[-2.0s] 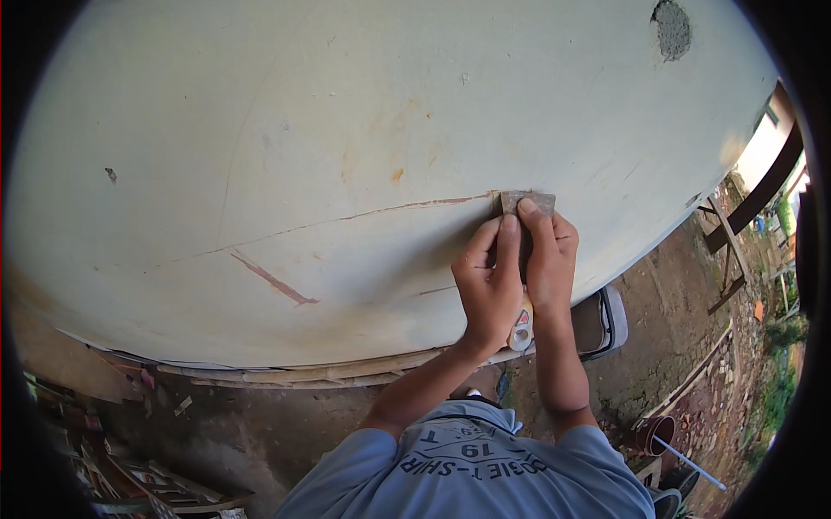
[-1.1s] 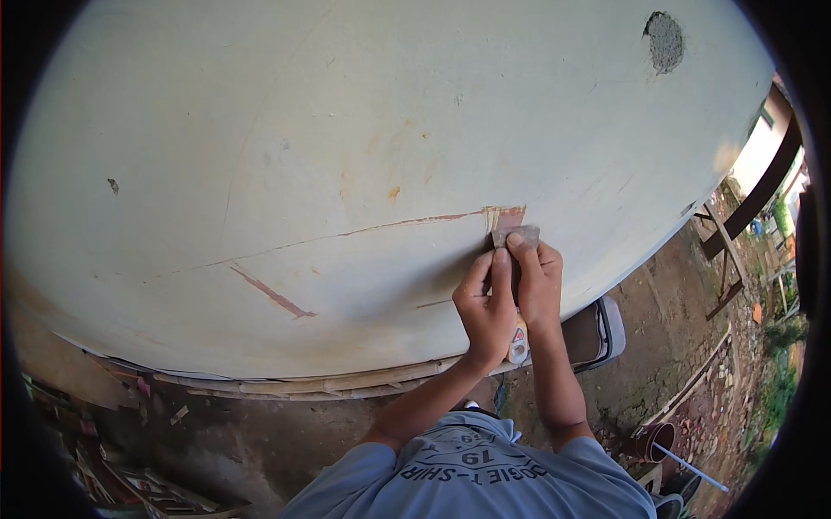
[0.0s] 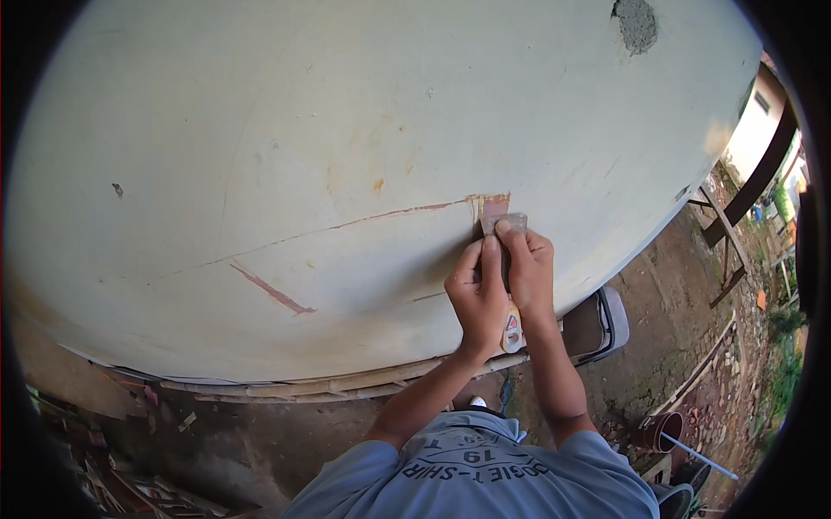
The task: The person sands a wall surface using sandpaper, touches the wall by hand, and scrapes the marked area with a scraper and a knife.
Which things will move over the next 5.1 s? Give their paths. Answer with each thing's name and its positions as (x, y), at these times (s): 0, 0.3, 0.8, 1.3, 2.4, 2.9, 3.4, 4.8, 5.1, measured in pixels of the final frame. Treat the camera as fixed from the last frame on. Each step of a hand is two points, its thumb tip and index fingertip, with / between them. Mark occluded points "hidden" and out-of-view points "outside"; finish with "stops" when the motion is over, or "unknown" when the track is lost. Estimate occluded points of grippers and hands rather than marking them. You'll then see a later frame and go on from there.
metal scraper with yellowish handle: (506, 275) (510, 281) (519, 389) (527, 390) (600, 285) (588, 244) (574, 239) (582, 262) (570, 237)
left hand: (492, 241)/(505, 249) (491, 250)/(505, 258) (495, 264)/(486, 216) (459, 345)/(465, 312) (346, 279)/(338, 253) (357, 214)/(351, 193) (355, 219)/(348, 197) (348, 213)/(344, 192) (355, 216)/(344, 196)
right hand: (504, 223)/(496, 251) (505, 230)/(497, 257) (519, 363)/(515, 374) (521, 373)/(522, 363) (643, 291)/(625, 239) (649, 277)/(672, 255) (620, 274)/(648, 256) (625, 294)/(642, 273) (618, 278)/(619, 236)

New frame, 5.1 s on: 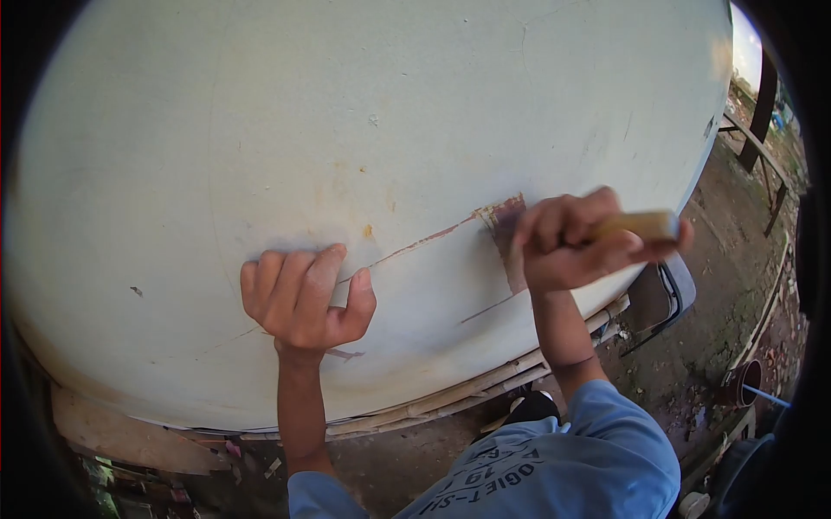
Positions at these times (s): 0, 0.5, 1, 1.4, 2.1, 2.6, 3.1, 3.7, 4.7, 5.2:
metal scraper with yellowish handle: (597, 228) (625, 227) (614, 242) (622, 248) (610, 245) (603, 253) (604, 254) (590, 237) (585, 249) (587, 256)
right hand: (662, 265)/(654, 210) (697, 266)/(657, 214) (683, 262)/(680, 222) (678, 266)/(706, 245) (678, 268)/(681, 234) (669, 271)/(676, 243) (664, 258)/(671, 231) (653, 243)/(683, 236) (660, 275)/(656, 247) (630, 257)/(686, 262)

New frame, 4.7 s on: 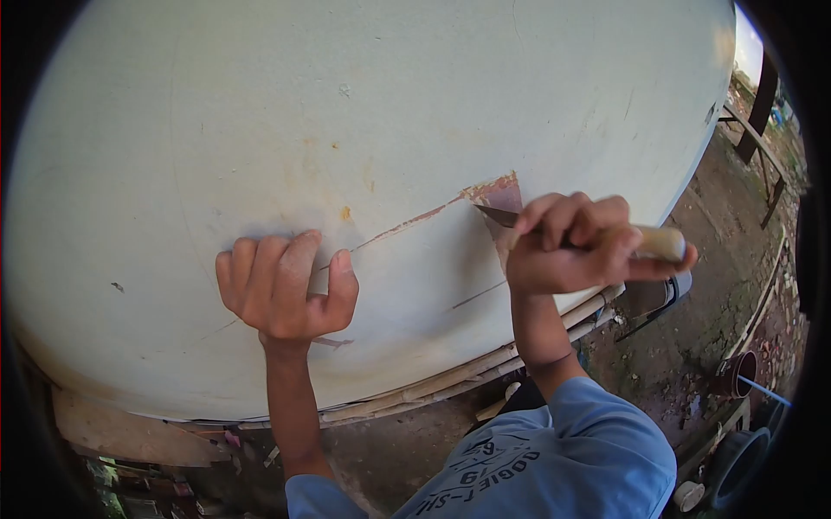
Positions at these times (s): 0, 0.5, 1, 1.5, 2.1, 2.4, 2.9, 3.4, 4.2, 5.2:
metal scraper with yellowish handle: (584, 232) (587, 240) (601, 237) (603, 244) (598, 237) (586, 240) (579, 227) (576, 228) (600, 243) (616, 226)
right hand: (665, 263)/(661, 232) (634, 243)/(693, 250) (648, 228)/(652, 227) (656, 234)/(688, 237) (635, 225)/(682, 237) (637, 221)/(645, 226) (649, 230)/(684, 225) (646, 225)/(662, 223) (636, 216)/(656, 231) (655, 210)/(694, 203)

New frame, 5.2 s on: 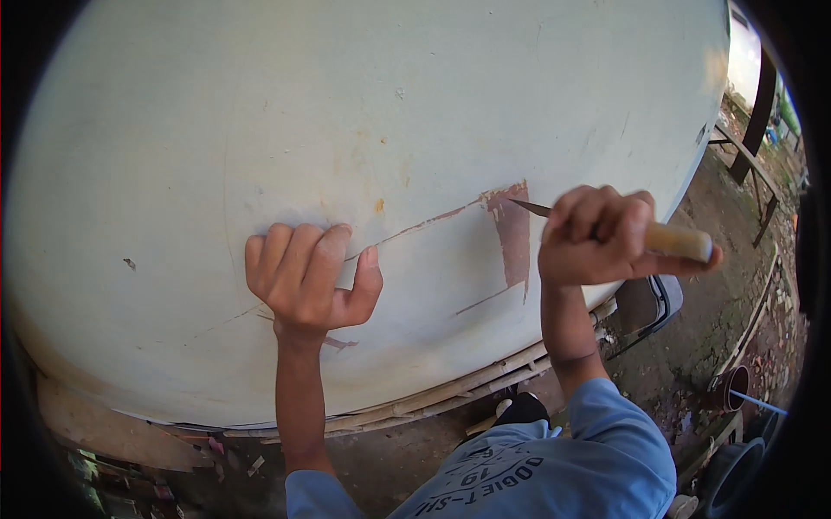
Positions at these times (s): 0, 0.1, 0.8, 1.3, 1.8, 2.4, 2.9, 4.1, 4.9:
metal scraper with yellowish handle: (613, 230) (618, 236) (619, 236) (620, 234) (621, 243) (583, 225) (586, 235) (570, 271) (645, 237)
right hand: (647, 213)/(681, 209) (650, 217)/(678, 213) (634, 202)/(674, 204) (632, 208)/(681, 214) (625, 211)/(663, 211) (607, 204)/(624, 206) (598, 206)/(582, 222) (584, 244)/(567, 253) (656, 204)/(636, 223)

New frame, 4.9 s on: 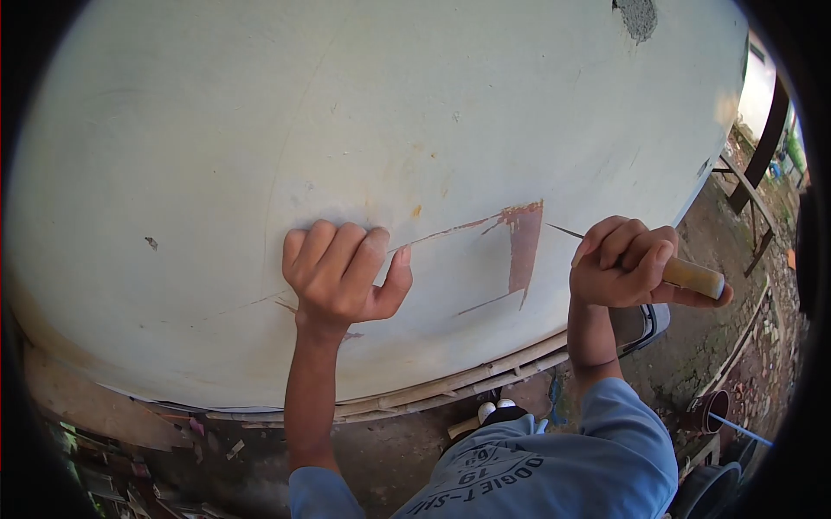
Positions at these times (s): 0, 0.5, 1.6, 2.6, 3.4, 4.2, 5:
metal scraper with yellowish handle: (643, 262) (618, 260) (508, 345) (522, 321) stops
left hand: (393, 244)/(378, 239) (379, 249)/(369, 240) (491, 344)/(500, 339) (512, 309)/(516, 322) stops
right hand: (655, 236)/(637, 249) (619, 241)/(652, 248) (536, 350)/(519, 345) (523, 300)/(521, 312) stops

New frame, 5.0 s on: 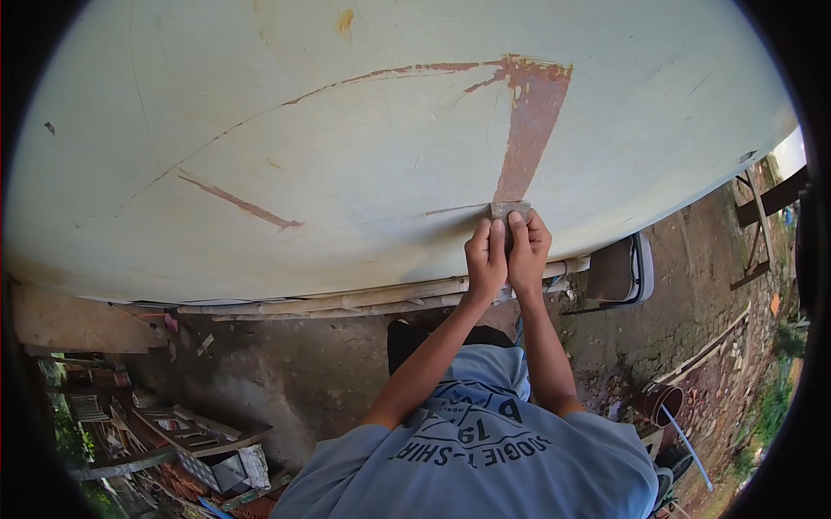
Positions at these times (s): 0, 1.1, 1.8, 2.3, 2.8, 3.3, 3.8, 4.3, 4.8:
left hand: (497, 221)/(496, 241) (497, 221)/(496, 241) (496, 220)/(496, 240) (495, 222)/(495, 242) (499, 204)/(498, 229) (499, 217)/(498, 239) (497, 217)/(497, 237) (501, 208)/(503, 230) (504, 202)/(505, 225)
right hand: (515, 212)/(510, 227) (515, 208)/(509, 223) (515, 211)/(510, 229) (516, 212)/(508, 223) (519, 198)/(512, 216) (518, 206)/(508, 219) (517, 206)/(507, 217) (519, 205)/(510, 218) (527, 192)/(518, 210)

